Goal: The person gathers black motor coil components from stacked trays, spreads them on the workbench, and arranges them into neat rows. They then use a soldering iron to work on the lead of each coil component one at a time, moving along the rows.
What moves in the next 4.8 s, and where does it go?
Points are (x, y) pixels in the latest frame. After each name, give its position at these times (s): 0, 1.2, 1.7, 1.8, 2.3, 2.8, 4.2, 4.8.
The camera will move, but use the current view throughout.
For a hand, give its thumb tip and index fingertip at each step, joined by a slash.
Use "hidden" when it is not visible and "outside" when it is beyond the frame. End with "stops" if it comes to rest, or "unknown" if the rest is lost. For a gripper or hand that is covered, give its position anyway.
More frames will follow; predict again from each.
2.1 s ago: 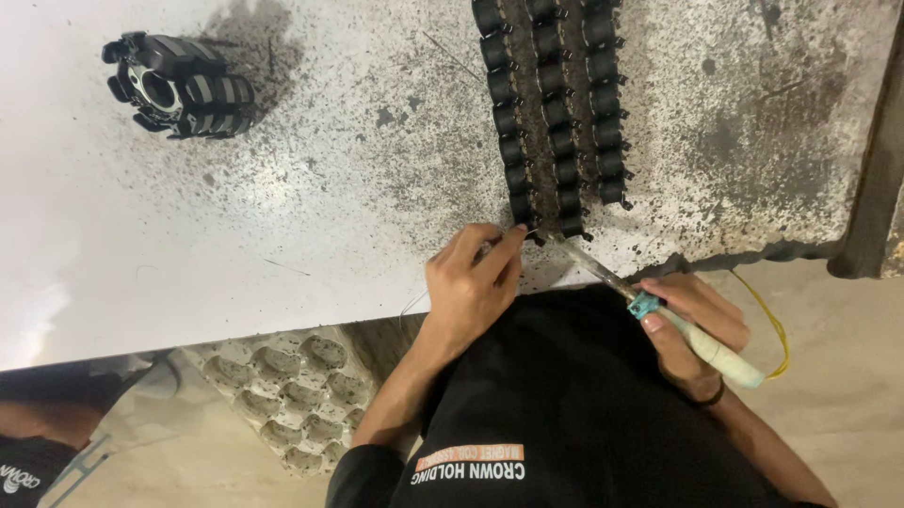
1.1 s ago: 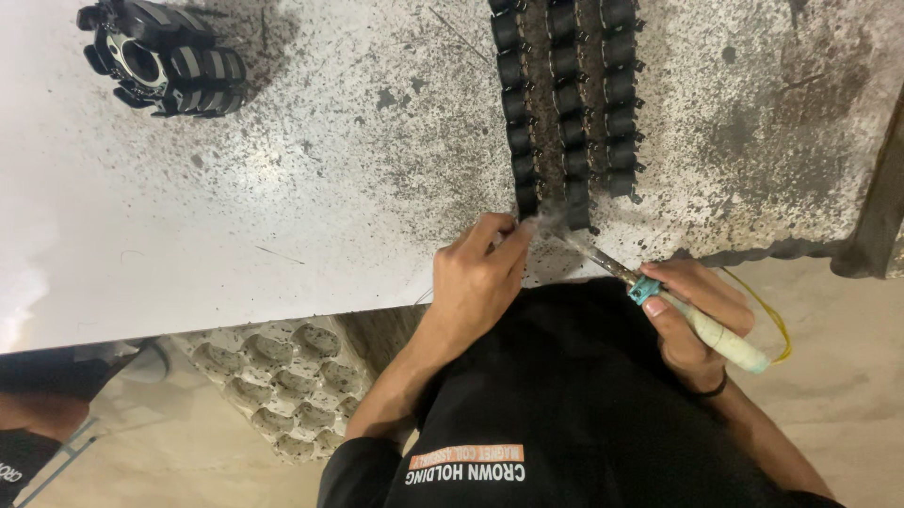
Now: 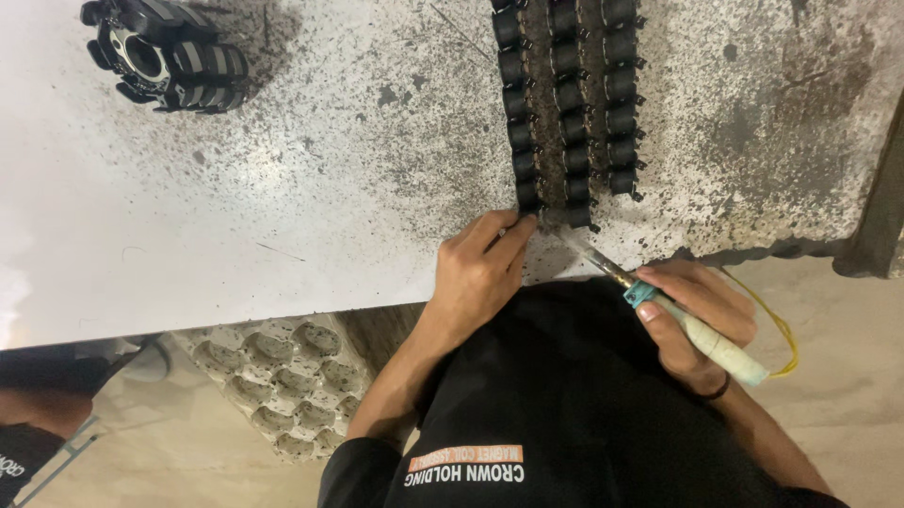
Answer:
soldering iron with cream handle and teal collar: (641, 294) (700, 246) (690, 234) (676, 237) (632, 201) (585, 170) (802, 234) (780, 226)
thin silver solder wire: (525, 217) (592, 368) (541, 342) (533, 338) (494, 318) (491, 178) (550, 163) (473, 114)
left hand: (521, 236)/(532, 219) (584, 397)/(588, 388) unknown
right hand: (649, 298)/(654, 270) (745, 315)/(722, 230) (731, 305)/(710, 216) (711, 303)/(692, 213) (597, 220)/(610, 216) (542, 198)/(557, 186) (740, 292)/(772, 241) (722, 277)/(744, 233)

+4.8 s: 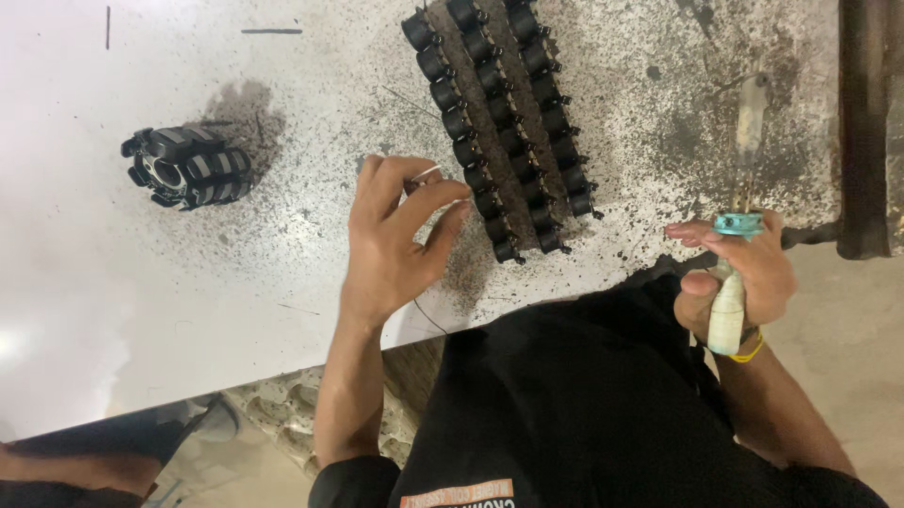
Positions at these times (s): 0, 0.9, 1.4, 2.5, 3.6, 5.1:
soldering iron with cream handle and teal collar: (739, 224) (728, 232) (705, 245) (612, 292) (618, 279) (613, 284)
thin silver solder wire: (425, 172) (448, 217) (445, 221) (499, 232) (498, 229) (504, 224)
left hand: (467, 213)/(466, 200) (456, 230)/(468, 234) (437, 229)/(449, 223) (489, 250)/(486, 232) (501, 255)/(500, 229) (492, 254)/(498, 225)
right hand: (692, 282)/(709, 235) (709, 320)/(736, 237) (781, 306)/(712, 213) (609, 301)/(618, 276) (622, 286)/(624, 257) (617, 289)/(623, 261)

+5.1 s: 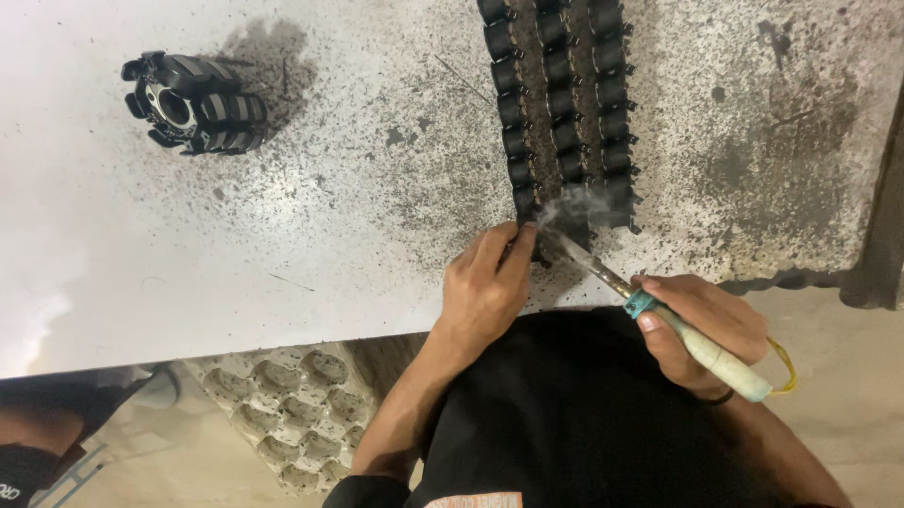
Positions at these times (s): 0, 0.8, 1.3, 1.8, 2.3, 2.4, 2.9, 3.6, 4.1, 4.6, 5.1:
soldering iron with cream handle and teal collar: (641, 303) (697, 286) (644, 272) (652, 261) (651, 261) (651, 262) (645, 270) (690, 241) (643, 235) (655, 225) (650, 233)
thin silver solder wire: (534, 226) (530, 243) (531, 201) (532, 198) (531, 196) (530, 196) (532, 200) (489, 239) (530, 165) stops
left hand: (516, 254)/(530, 226) (500, 254)/(515, 239) (502, 224)/(523, 197) (515, 218)/(527, 198) (519, 220)/(529, 197) (516, 218)/(527, 198) (523, 207)/(525, 196) (472, 245)/(474, 230) (510, 187)/(522, 165) stops
right hand: (647, 309)/(654, 281) (704, 299)/(701, 270) (651, 277)/(656, 253) (669, 266)/(664, 243) (665, 265)/(662, 242) (660, 265)/(659, 240) (663, 273)/(662, 247) (716, 251)/(714, 220) (653, 244)/(656, 219) (674, 232)/(666, 210) (672, 239)/(671, 211)

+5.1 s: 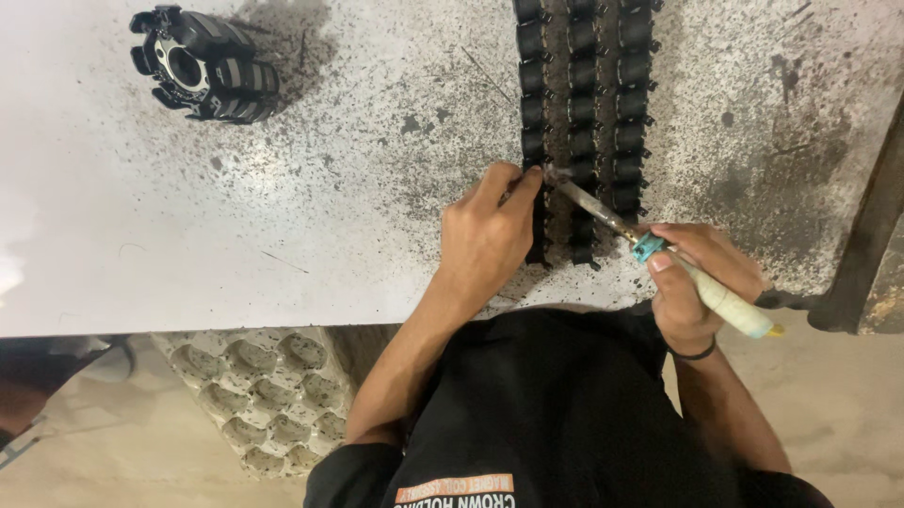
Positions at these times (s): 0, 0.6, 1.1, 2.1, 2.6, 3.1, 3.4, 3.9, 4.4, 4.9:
soldering iron with cream handle and teal collar: (648, 247) (649, 246) (715, 226) (651, 213) (652, 210) (648, 215) (660, 209) (657, 205) (658, 182) (655, 178)
thin silver solder wire: (542, 169) (541, 169) (540, 183) (543, 134) (541, 137) (542, 137) (542, 135) (542, 130) (544, 84) (545, 98)
left hand: (521, 191)/(534, 170) (526, 187)/(536, 170) (517, 202)/(530, 184) (519, 152)/(535, 139) (521, 154)/(537, 135) (528, 155)/(537, 137) (525, 150)/(536, 138) (536, 138)/(535, 131) (499, 101)/(541, 64) (524, 118)/(539, 102)
right hand: (670, 255)/(669, 228) (670, 250)/(671, 224) (730, 242)/(731, 219) (668, 217)/(665, 192) (669, 213)/(664, 190) (668, 220)/(670, 191) (668, 217)/(665, 198) (676, 211)/(676, 188) (672, 187)/(672, 160) (667, 182)/(665, 163)

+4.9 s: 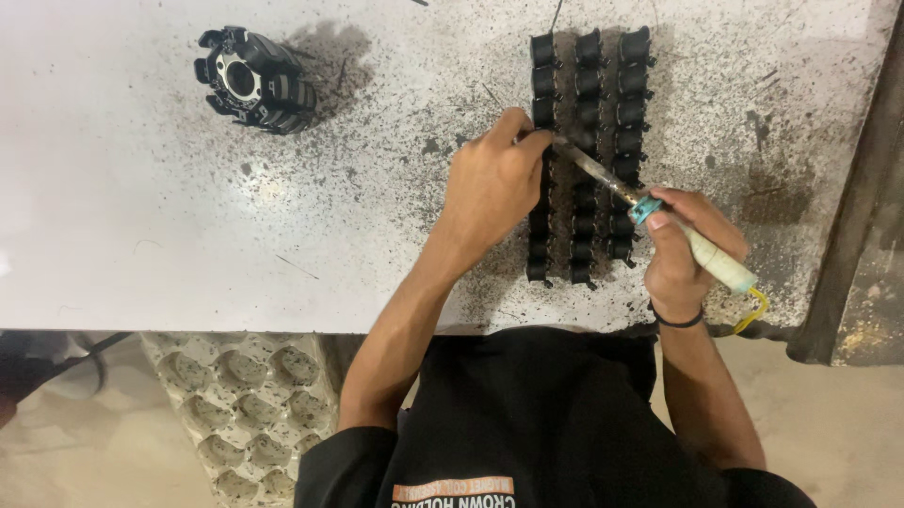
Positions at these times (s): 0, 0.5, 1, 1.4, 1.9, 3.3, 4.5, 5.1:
soldering iron with cream handle and teal collar: (646, 210) (644, 209) (650, 206) (644, 206) (666, 180) (652, 173) (659, 143) (649, 145)
thin silver solder wire: (551, 134) (549, 137) (550, 136) (550, 129) (551, 90) (553, 103) outside (556, 75)
left hand: (531, 150)/(545, 138) (536, 147)/(546, 137) (533, 149)/(545, 136) (535, 143)/(542, 132) (513, 117)/(529, 97) (536, 119)/(547, 109) (524, 12)/outside (532, 88)/(543, 73)
right hand: (656, 214)/(655, 198) (660, 212)/(659, 191) (665, 212)/(666, 189) (658, 211)/(659, 188) (680, 187)/(681, 161) (671, 174)/(672, 152) (674, 147)/(673, 127) (661, 149)/(665, 124)

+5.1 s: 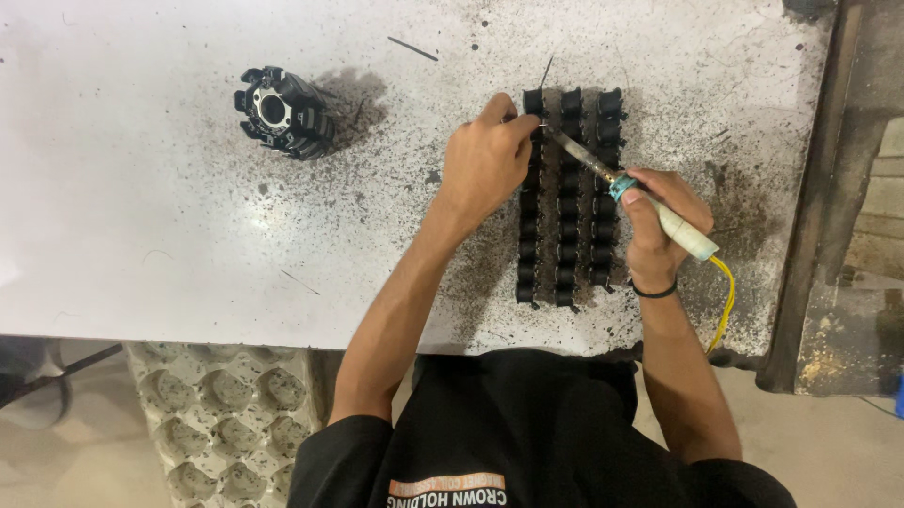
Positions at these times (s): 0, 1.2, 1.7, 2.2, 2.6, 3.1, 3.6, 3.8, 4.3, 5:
soldering iron with cream handle and teal collar: (623, 188) (629, 179) (629, 180) (632, 176) (630, 157) (622, 154) stops
thin silver solder wire: (544, 126) (540, 118) (539, 124) (542, 111) (550, 45) (542, 95) stops
left hand: (523, 135)/(533, 124) (527, 130)/(530, 130) (527, 130)/(536, 123) (535, 120)/(538, 116) (522, 63)/(537, 52) (525, 103)/(538, 95) (529, 104)/(534, 103) (528, 103)/(532, 102) (525, 105)/(535, 98) (532, 94)/(537, 90)
right hand: (633, 191)/(636, 171) (642, 180)/(639, 167) (640, 181)/(639, 165) (646, 180)/(647, 161) (638, 162)/(640, 146) (632, 160)/(634, 140) (646, 147)/(641, 130) (643, 148)/(637, 131) (639, 150)/(636, 135) (633, 157)/(634, 138)

